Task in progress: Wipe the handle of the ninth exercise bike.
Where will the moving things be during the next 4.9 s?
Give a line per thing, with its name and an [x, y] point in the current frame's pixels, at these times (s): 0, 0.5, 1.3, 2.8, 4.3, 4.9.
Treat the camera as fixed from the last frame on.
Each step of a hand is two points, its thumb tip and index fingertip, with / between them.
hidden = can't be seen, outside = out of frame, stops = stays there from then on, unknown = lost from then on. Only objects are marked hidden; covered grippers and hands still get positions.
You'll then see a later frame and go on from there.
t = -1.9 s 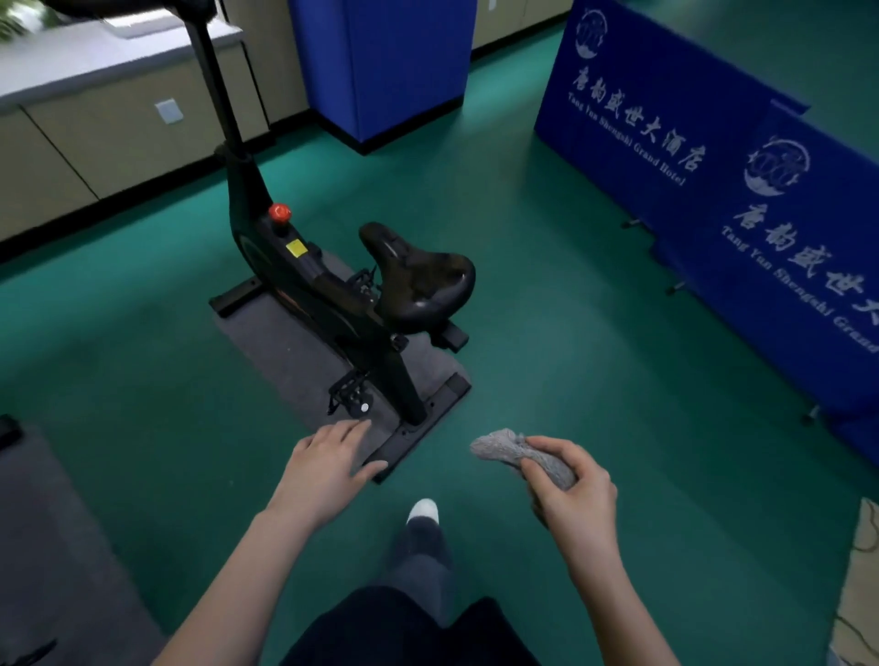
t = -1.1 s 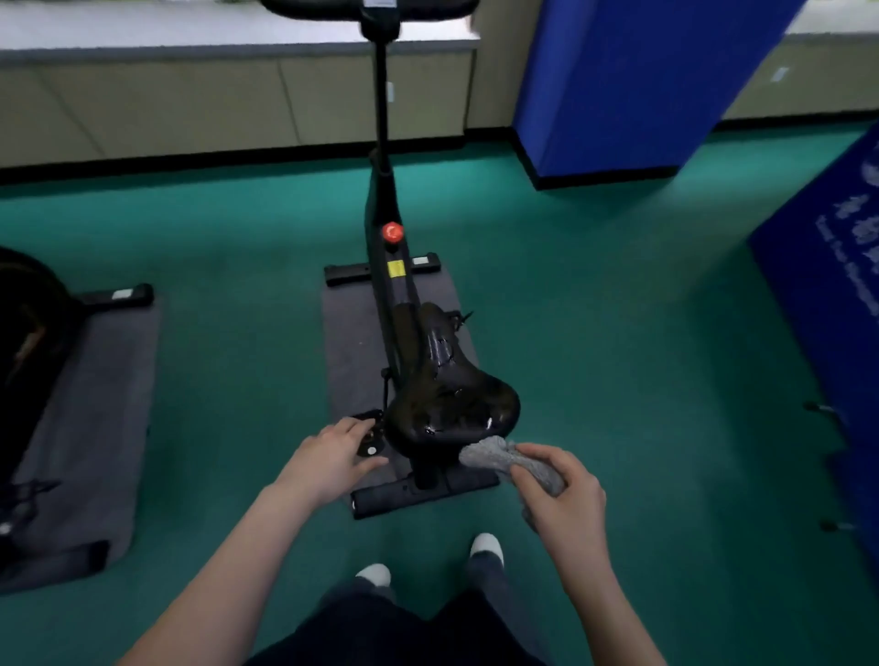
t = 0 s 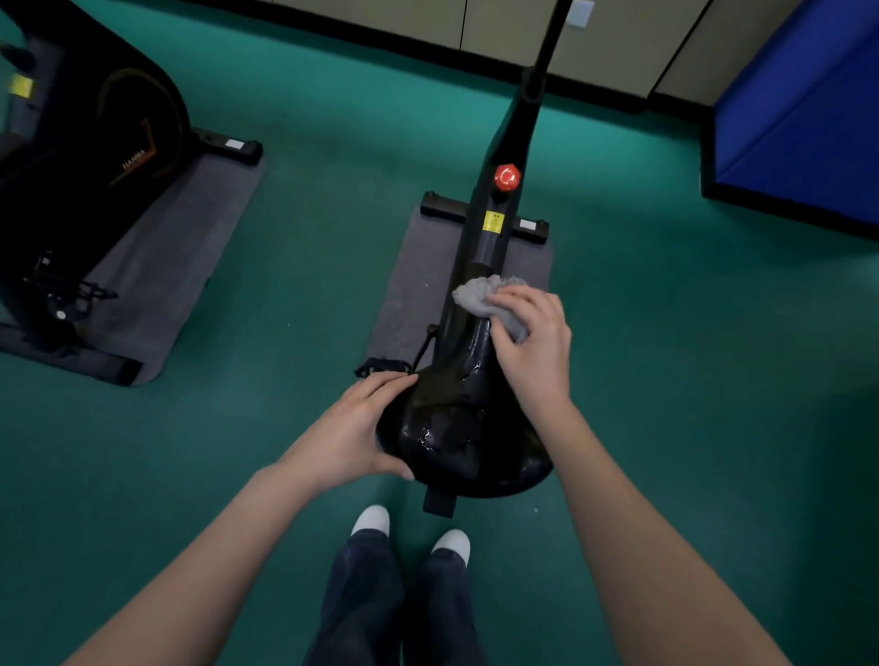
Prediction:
gray rag: [492, 301] [493, 310] [421, 461] [539, 398] [439, 496] [531, 457]
left hand: [416, 477]/[416, 372] [417, 478]/[416, 375] [400, 466]/[399, 380] [409, 473]/[405, 380] [389, 458]/[401, 381] [388, 457]/[402, 382]
right hand: [498, 321]/[491, 303] [501, 325]/[491, 307] [433, 475]/[411, 469] [542, 411]/[537, 398] [425, 499]/[441, 495] [517, 482]/[532, 463]

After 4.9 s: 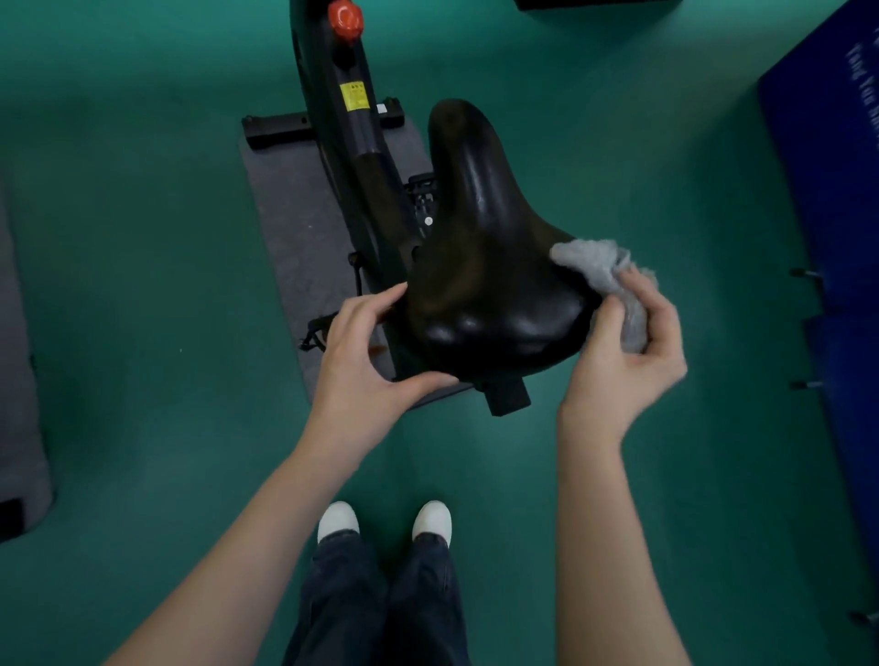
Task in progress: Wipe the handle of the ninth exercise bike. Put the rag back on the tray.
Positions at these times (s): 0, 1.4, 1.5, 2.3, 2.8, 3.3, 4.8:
gray rag: [608, 277] [387, 326] [395, 343] [450, 364] [523, 262] [685, 206] outside
left hand: [460, 374]/[412, 284] [470, 375]/[417, 362] [499, 375]/[434, 364] [539, 361]/[479, 356] [532, 376]/[485, 368] [479, 358]/[426, 334] outside
right hand: [609, 313]/[613, 283] [391, 307]/[369, 332] [397, 319]/[385, 348] [448, 339]/[449, 380] [535, 252]/[524, 262] [685, 207]/[686, 183] outside

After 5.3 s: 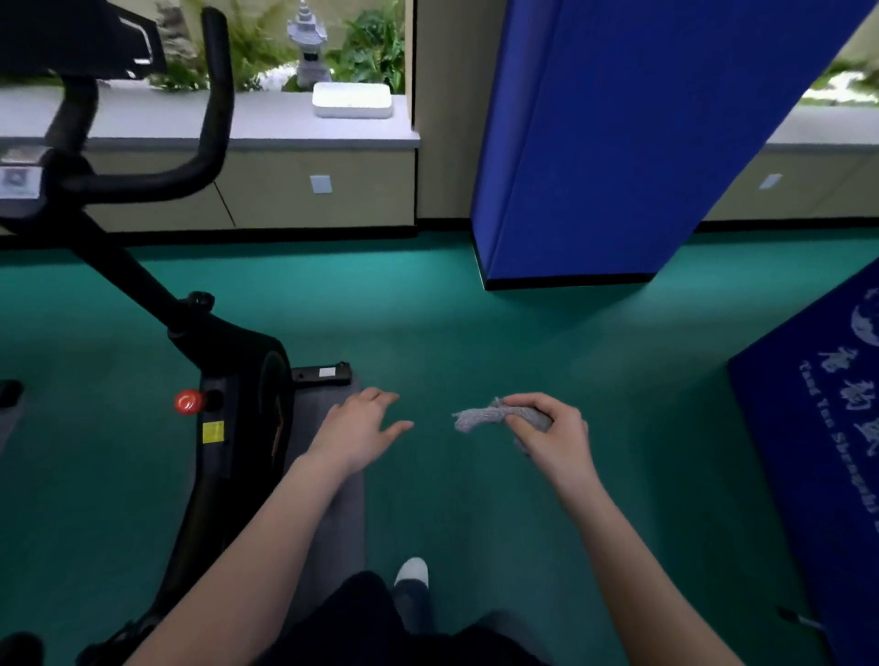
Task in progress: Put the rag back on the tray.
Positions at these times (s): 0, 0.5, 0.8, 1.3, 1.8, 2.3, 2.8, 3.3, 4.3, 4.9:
gray rag: [503, 416] [503, 270] [528, 210] [478, 156] [430, 110] [415, 69] [389, 44] [325, 8] outside outside
left hand: [410, 420]/[394, 392] [431, 285]/[414, 273] [461, 226]/[443, 217] [415, 168]/[399, 167] [378, 134]/[366, 138] [378, 84]/[366, 86] [357, 58]/[346, 59] [296, 24]/[290, 28] outside outside
right hand: [510, 420]/[500, 407] [507, 272]/[502, 263] [531, 211]/[526, 204] [481, 155]/[476, 151] [434, 111]/[428, 107] [420, 71]/[414, 65] [392, 46]/[387, 40] [328, 10]/[323, 2] outside outside

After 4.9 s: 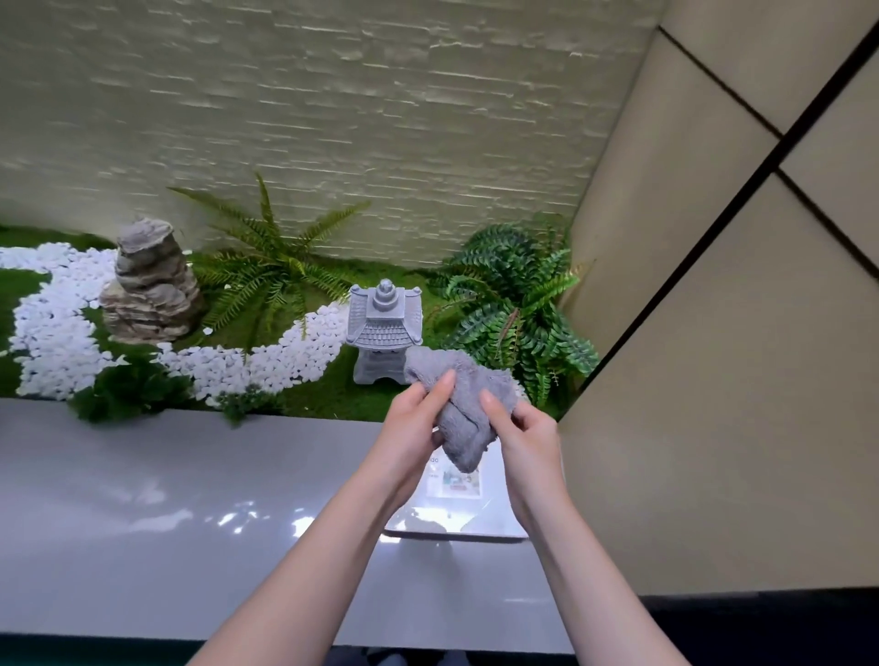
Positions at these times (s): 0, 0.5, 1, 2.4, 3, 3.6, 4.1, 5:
gray rag: [463, 400] [472, 381] [473, 414] [480, 423] [487, 410] [499, 396] [483, 416] [466, 452]
left hand: [452, 376]/[466, 379] [413, 354]/[415, 353] [410, 371]/[408, 365] [480, 394]/[484, 407] [486, 401]/[498, 427] [453, 405]/[464, 426] [449, 392]/[445, 386] [440, 407]/[457, 425]
right hand: [482, 395]/[480, 408] [555, 348]/[555, 380] [543, 376]/[563, 414] [493, 395]/[507, 438] [499, 392]/[497, 433] [531, 386]/[509, 392] [525, 449]/[517, 429] [501, 400]/[489, 410]

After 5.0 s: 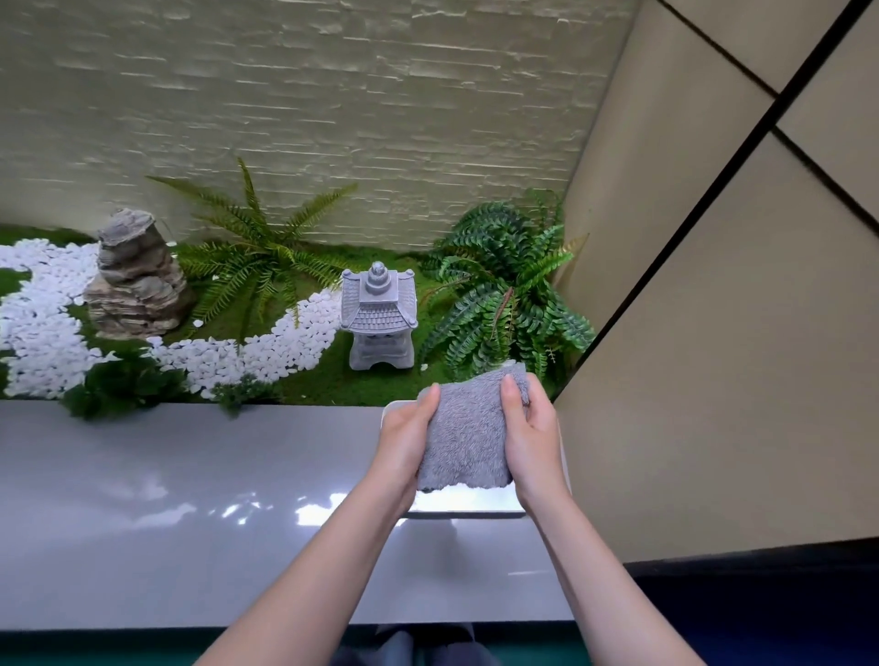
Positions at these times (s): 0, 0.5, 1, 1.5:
gray rag: [468, 430] [470, 423] [461, 452] [453, 459]
left hand: [440, 387]/[457, 404] [442, 385]/[437, 407] [438, 429]/[437, 433] [431, 444]/[422, 438]
right hand: [501, 377]/[490, 388] [496, 388]/[500, 412] [481, 429]/[481, 435] [475, 440]/[485, 440]

